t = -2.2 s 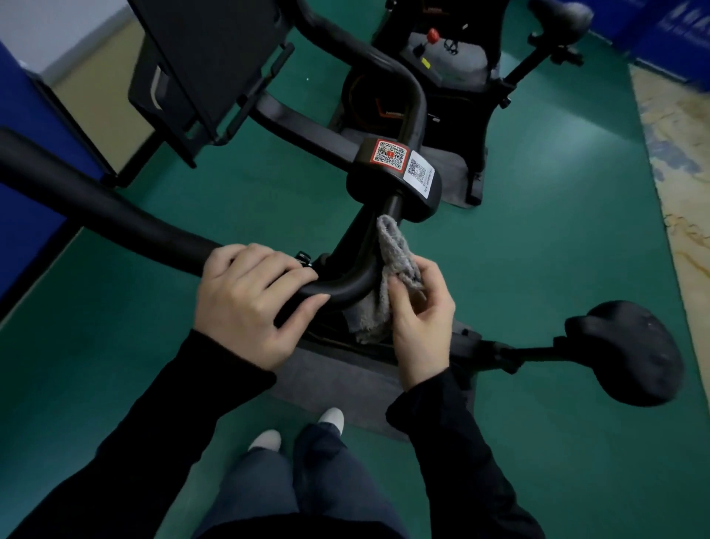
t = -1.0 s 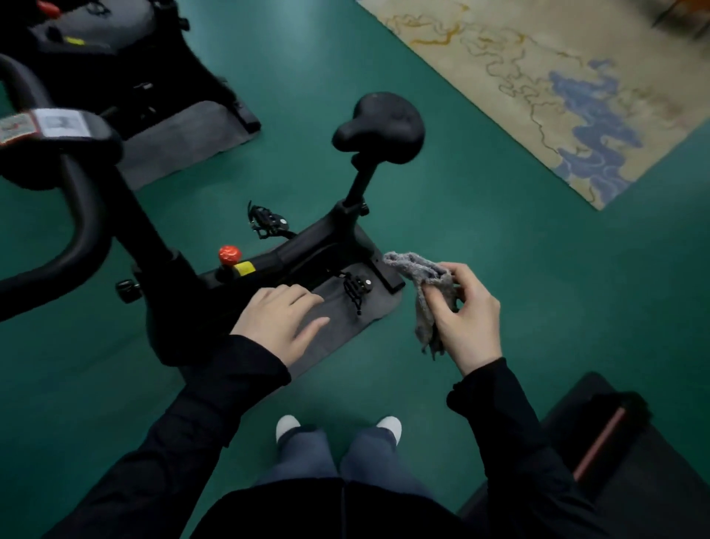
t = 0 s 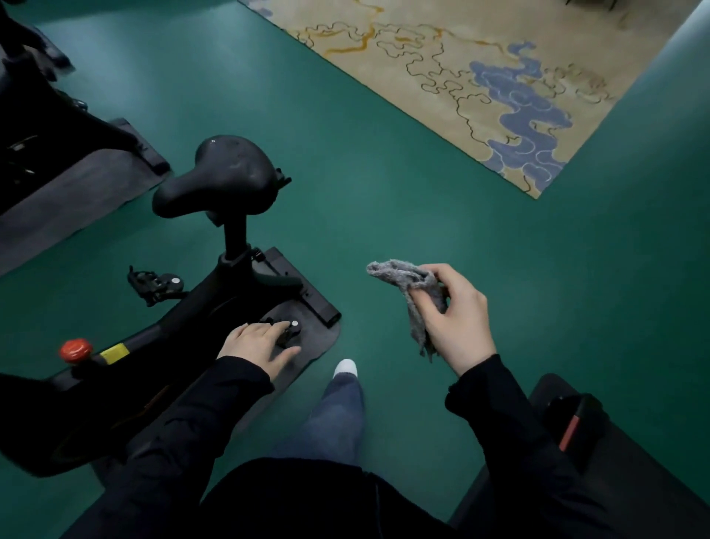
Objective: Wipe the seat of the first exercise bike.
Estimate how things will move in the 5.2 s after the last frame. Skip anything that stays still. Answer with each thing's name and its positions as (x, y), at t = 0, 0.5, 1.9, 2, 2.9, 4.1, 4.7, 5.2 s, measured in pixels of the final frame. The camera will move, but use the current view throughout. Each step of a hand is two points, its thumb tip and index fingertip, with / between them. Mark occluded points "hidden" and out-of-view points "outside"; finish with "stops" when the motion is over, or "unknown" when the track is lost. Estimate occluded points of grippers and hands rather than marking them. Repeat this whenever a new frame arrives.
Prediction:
gray cleaning cloth: (414, 289) (398, 178) (322, 37) (310, 38) (210, 92) (225, 185) (219, 174) (164, 188)
left hand: (298, 341)/(288, 315) (314, 224)/(301, 211) (311, 134)/(290, 142) (305, 132)/(284, 141) (275, 162)/(261, 184) (272, 158)/(253, 200) (271, 149)/(253, 190) (272, 145)/(252, 188)
right hand: (413, 289)/(413, 277) (396, 180)/(393, 169) (323, 37)/(316, 30) (310, 40)/(303, 33) (211, 92)/(203, 95) (221, 178)/(227, 189) (213, 160)/(213, 167) (169, 182)/(155, 192)

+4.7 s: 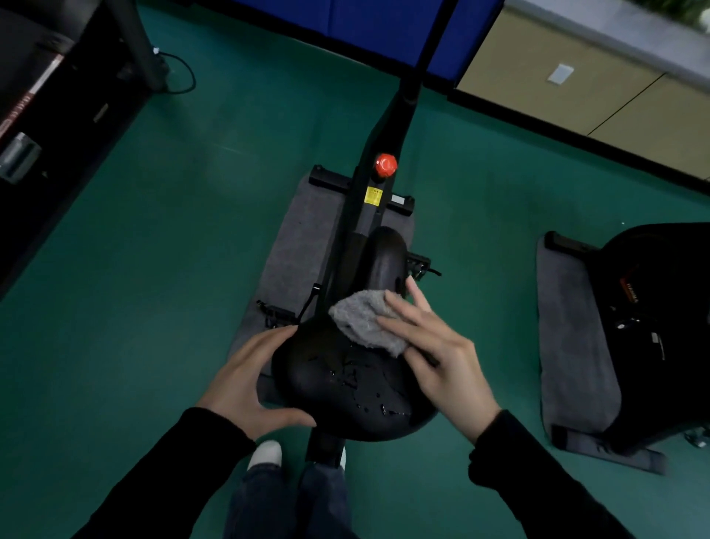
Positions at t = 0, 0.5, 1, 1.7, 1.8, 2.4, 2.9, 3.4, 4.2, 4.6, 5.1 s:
gray cleaning cloth: (368, 319) (403, 241) (414, 266) (414, 310) (415, 312) (444, 340) (431, 365) (366, 368) (445, 418) (421, 366) (357, 344)
right hand: (402, 344)/(379, 318) (408, 256)/(404, 228) (410, 278)/(407, 249) (417, 328)/(413, 314) (418, 325)/(409, 316) (447, 353)/(440, 337) (425, 401)/(435, 377) (366, 400)/(370, 374) (428, 427)/(448, 417) (421, 396)/(429, 368) (377, 372)/(374, 342)

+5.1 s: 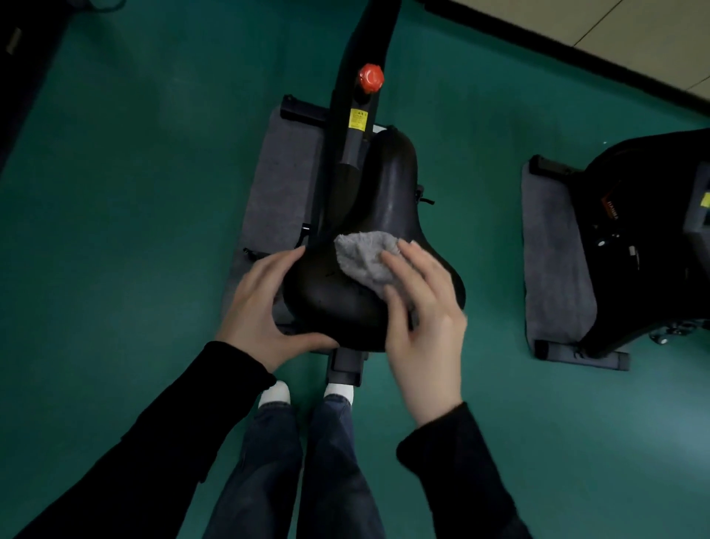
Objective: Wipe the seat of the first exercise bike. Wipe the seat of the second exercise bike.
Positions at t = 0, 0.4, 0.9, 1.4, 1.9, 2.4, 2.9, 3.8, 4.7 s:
gray cleaning cloth: (371, 260) (363, 265) (382, 313) (339, 343) (330, 347) (311, 254) (415, 258) (594, 409) outside
left hand: (339, 339)/(308, 246) (336, 344)/(302, 247) (379, 359)/(278, 293) (401, 344)/(332, 321) (404, 345)/(345, 332) (401, 350)/(344, 334) (357, 369)/(322, 357) (401, 410)/(398, 348) outside
right hand: (395, 286)/(389, 255) (375, 284)/(370, 264) (404, 331)/(384, 315) (365, 342)/(342, 345) (350, 346)/(332, 355) (319, 260)/(306, 254) (434, 276)/(424, 258) (598, 425)/(596, 394) outside

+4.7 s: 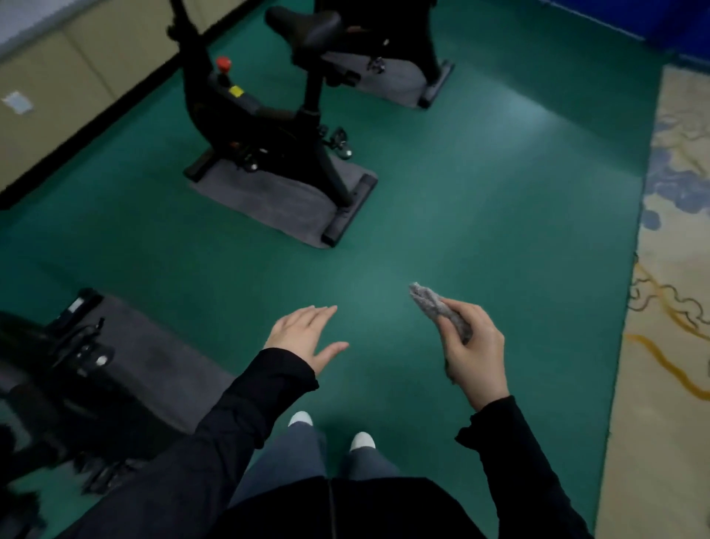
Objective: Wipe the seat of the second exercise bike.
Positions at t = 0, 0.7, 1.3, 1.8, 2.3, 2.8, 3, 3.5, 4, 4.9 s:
gray cleaning cloth: (438, 310) (451, 148) (480, 64) (492, 19) outside outside outside (299, 9) (288, 21) (296, 1)
left hand: (344, 336)/(333, 298) (376, 180)/(364, 165) (400, 109)/(383, 103) (423, 65)/(404, 63) (372, 32)/(355, 33) (335, 27)/(307, 26) (332, 22)/(305, 27) (335, 0)/(304, 39) (338, 15)/(302, 31) (336, 11)/(301, 23)
right hand: (440, 316)/(437, 305) (454, 153)/(452, 146) (485, 67)/(481, 62) (496, 22)/(491, 17) outside outside outside (304, 5)/(296, 9) (291, 14)/(286, 19) (304, 8)/outside

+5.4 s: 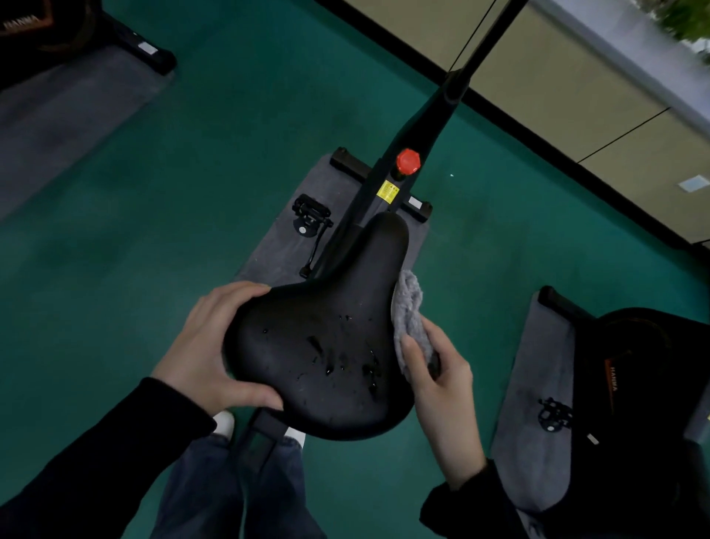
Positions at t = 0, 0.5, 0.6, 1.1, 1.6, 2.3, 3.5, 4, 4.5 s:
gray cleaning cloth: (409, 317) (333, 318) (363, 308) (395, 318) (413, 353) (425, 399) hidden (399, 434) (335, 365)
left hand: (286, 413)/(287, 285) (290, 405)/(274, 289) (290, 405)/(277, 289) (285, 406)/(268, 289) (288, 406)/(272, 293) (269, 413)/(277, 294) (251, 409)/(269, 290) (253, 410)/(268, 294) (259, 411)/(267, 288)
right hand: (401, 338)/(402, 313) (352, 355)/(337, 323) (376, 343)/(368, 311) (397, 343)/(396, 318) (415, 358)/(402, 340) (421, 407)/(429, 384) unknown

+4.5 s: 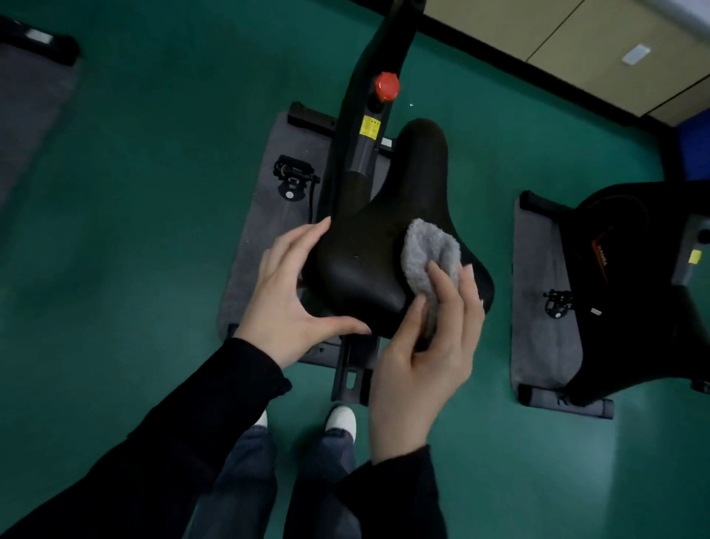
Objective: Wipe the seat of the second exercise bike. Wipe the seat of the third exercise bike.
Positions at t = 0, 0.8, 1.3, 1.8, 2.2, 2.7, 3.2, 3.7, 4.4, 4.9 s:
gray cleaning cloth: (432, 264) (377, 286) (322, 299) (293, 258) (316, 258) (403, 258) (480, 273) outside outside outside
left hand: (376, 326)/(337, 216) (444, 336)/(366, 305) (454, 327)/(384, 311) (449, 331)/(380, 314) (448, 331)/(377, 309) (439, 337)/(388, 318) (321, 334)/(310, 310) (445, 391)/(439, 329) outside outside
right hand: (423, 302)/(430, 270) (420, 304)/(387, 294) (347, 293)/(325, 303) (298, 253)/(285, 262) (353, 255)/(320, 255) (438, 277)/(414, 261) (486, 314)/(481, 283) (698, 472)/outside outside outside

